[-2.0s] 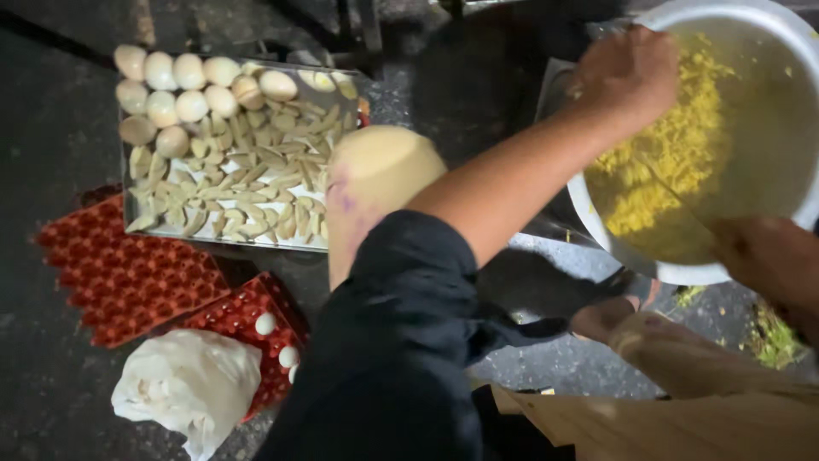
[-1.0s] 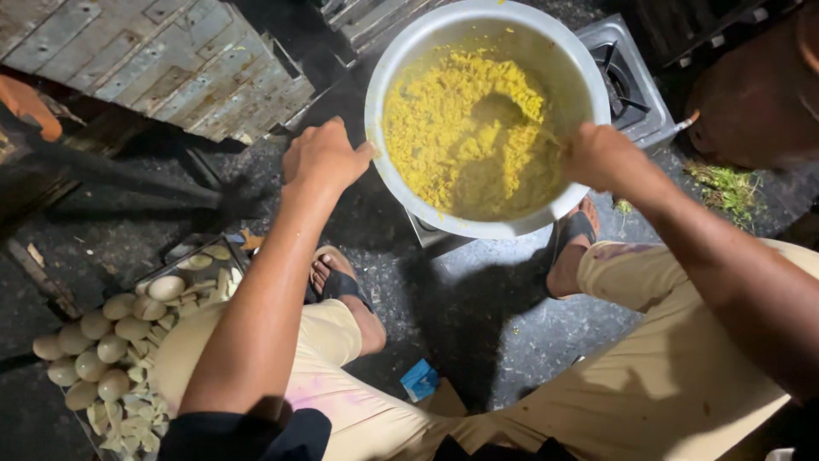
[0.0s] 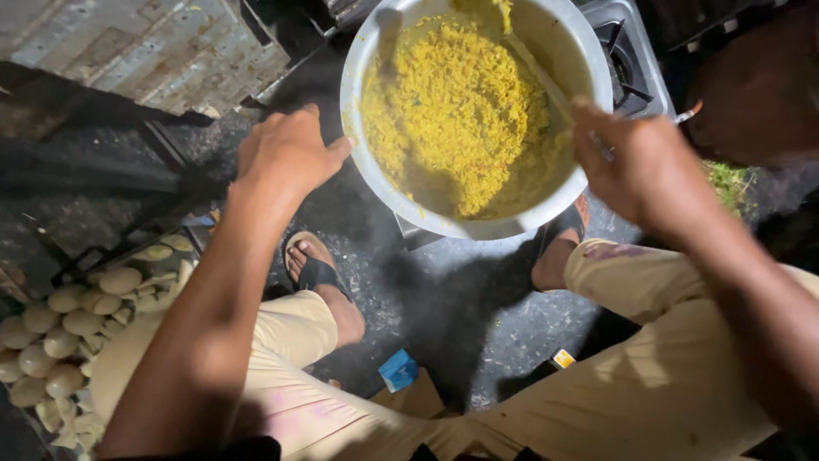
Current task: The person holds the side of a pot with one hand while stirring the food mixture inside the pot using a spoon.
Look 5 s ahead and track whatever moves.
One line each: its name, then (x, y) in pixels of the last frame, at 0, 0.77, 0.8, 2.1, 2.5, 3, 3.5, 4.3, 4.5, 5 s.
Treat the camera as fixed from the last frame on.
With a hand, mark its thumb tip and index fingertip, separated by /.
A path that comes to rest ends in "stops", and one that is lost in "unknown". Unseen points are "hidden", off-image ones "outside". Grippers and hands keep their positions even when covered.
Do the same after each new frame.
long metal spoon: (535, 69) (563, 103) (562, 101) (522, 83) (513, 87) (506, 107) (504, 123) (539, 98) (508, 100) (535, 78)
left hand: (350, 145)/(312, 125) (345, 186)/(321, 133) (345, 186)/(322, 134) (362, 183)/(348, 129) (368, 187)/(348, 130) (377, 196)/(354, 144) (388, 198)/(364, 156) (372, 188)/(345, 148) stops
right hand: (582, 142)/(574, 110) (601, 151)/(601, 126) (601, 150)/(603, 124) (562, 134)/(558, 102) (557, 139)/(547, 111) (549, 146)/(533, 125) (536, 154)/(545, 152) (584, 132)/(596, 152) (575, 141)/(585, 145) (591, 124)/(566, 95)

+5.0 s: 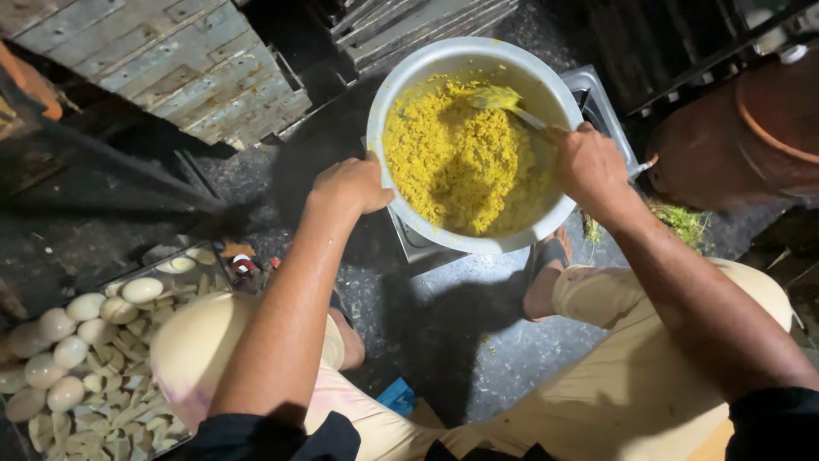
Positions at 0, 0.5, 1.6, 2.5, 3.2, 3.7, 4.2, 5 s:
long metal spoon: (522, 114) (502, 152) (523, 130) (486, 150) (497, 154) (499, 178) (526, 117) (460, 175)
left hand: (391, 194)/(370, 164) (391, 194)/(369, 159) (393, 193)/(373, 173) (393, 193)/(371, 168) (395, 196)/(368, 155) (396, 205)/(382, 179) (388, 180)/(383, 169) (372, 180)/(381, 185)
right hand: (566, 149)/(546, 128) (533, 182)/(534, 170) (567, 157)/(549, 146) (524, 175)/(533, 176) (530, 175)/(545, 177) (526, 206)/(539, 215) (563, 140)/(574, 126) (469, 179)/(474, 186)

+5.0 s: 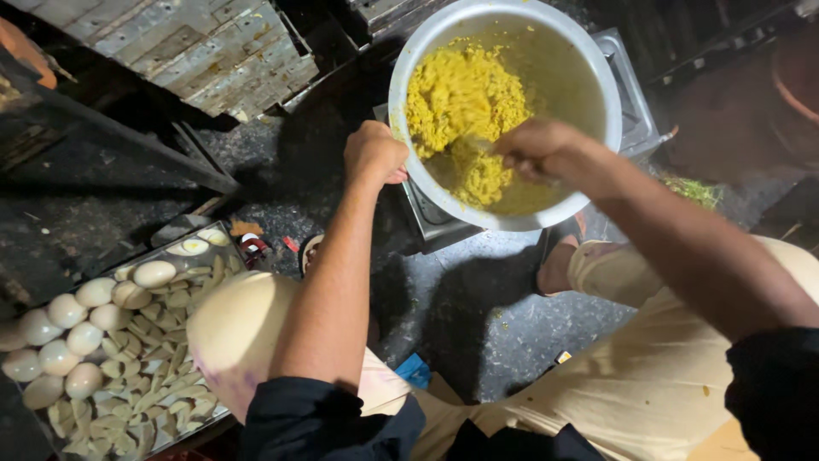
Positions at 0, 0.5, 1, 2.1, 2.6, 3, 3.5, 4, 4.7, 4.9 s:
long metal spoon: (484, 145) (515, 151) (553, 122) (568, 76) (544, 137) (543, 103) (537, 108) (529, 113) (557, 99) (569, 104)
left hand: (394, 151)/(403, 156) (402, 142)/(403, 143) (399, 153)/(393, 148) (419, 155)/(388, 145) (419, 157)/(390, 147) (417, 158)/(391, 146) (413, 162)/(390, 148) (413, 161)/(390, 149) (418, 156)/(383, 133) (413, 156)/(369, 101)
right hand: (493, 148)/(499, 156) (547, 185)/(547, 178) (584, 165)/(581, 156) (610, 119)/(610, 102) (581, 157)/(587, 162) (596, 134)/(590, 134) (589, 134)/(581, 131) (584, 138)/(573, 134) (600, 128)/(591, 116) (604, 124)/(605, 108)

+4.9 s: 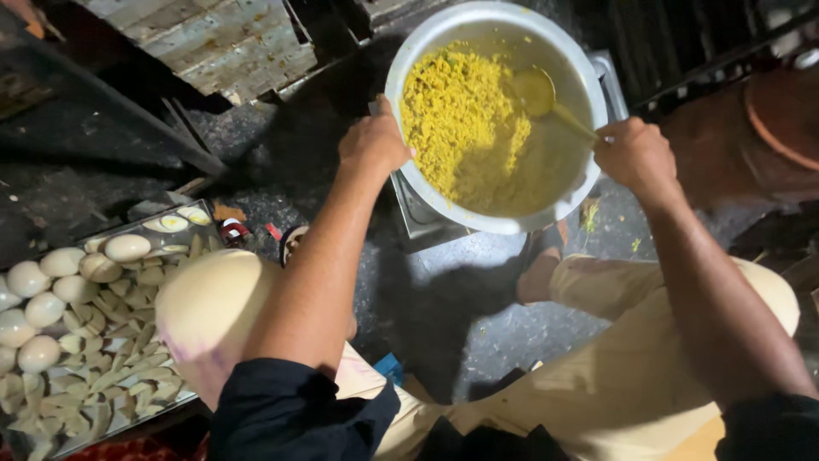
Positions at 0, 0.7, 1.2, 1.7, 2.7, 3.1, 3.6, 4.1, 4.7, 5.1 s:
long metal spoon: (566, 115) (520, 94) (432, 103) (451, 63) (471, 125) (542, 119) (547, 115) (504, 162) (498, 158) (551, 89)
left hand: (413, 150)/(375, 93) (402, 147)/(381, 94) (409, 141)/(379, 95) (410, 144)/(382, 96) (426, 151)/(380, 93) (428, 152)/(381, 87) (429, 145)/(387, 92) (436, 127)/(404, 88) (430, 136)/(397, 95) (431, 139)/(397, 104)
right hand: (597, 136)/(599, 122) (575, 108)/(566, 98) (491, 113)/(502, 103) (515, 40)/(478, 35) (529, 161)/(503, 129) (610, 154)/(576, 124) (593, 146)/(587, 133) (563, 208)/(552, 185) (557, 198)/(551, 186) (582, 103)/(592, 135)

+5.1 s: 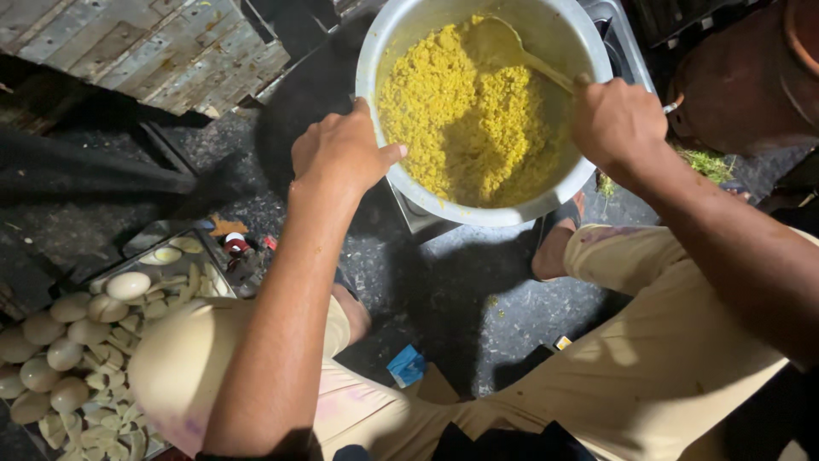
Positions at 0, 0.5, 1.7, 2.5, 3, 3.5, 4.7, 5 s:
long metal spoon: (540, 67) (489, 162) (554, 123) (516, 176) (537, 80) (503, 96) (534, 99) (499, 139)
left hand: (403, 154)/(362, 117) (398, 154)/(357, 111) (412, 144)/(365, 108) (413, 142)/(365, 101) (405, 145)/(353, 102) (403, 161)/(355, 120) (407, 168)/(362, 129) (405, 168)/(356, 121)
right hand: (577, 81)/(594, 114) (553, 183)/(551, 180) (636, 130)/(628, 127) (560, 182)/(592, 194) (584, 147)/(584, 111) (566, 141)/(569, 126) (580, 132)/(566, 118) (569, 159)/(557, 151)

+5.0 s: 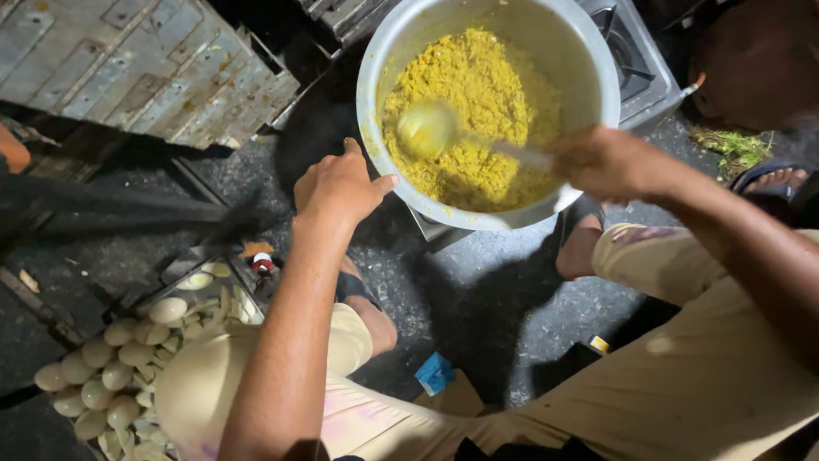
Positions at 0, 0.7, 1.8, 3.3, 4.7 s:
long metal spoon: (489, 145) (507, 102) (513, 92) (495, 220) (524, 156)
left hand: (393, 183)/(345, 142) (391, 179)/(347, 147) (390, 180)/(350, 150) (392, 176)/(354, 141) (392, 182)/(361, 152)
right hand: (561, 160)/(550, 151) (560, 129)/(562, 115) (545, 103)/(542, 115) (519, 228)/(525, 241) (575, 186)/(574, 199)

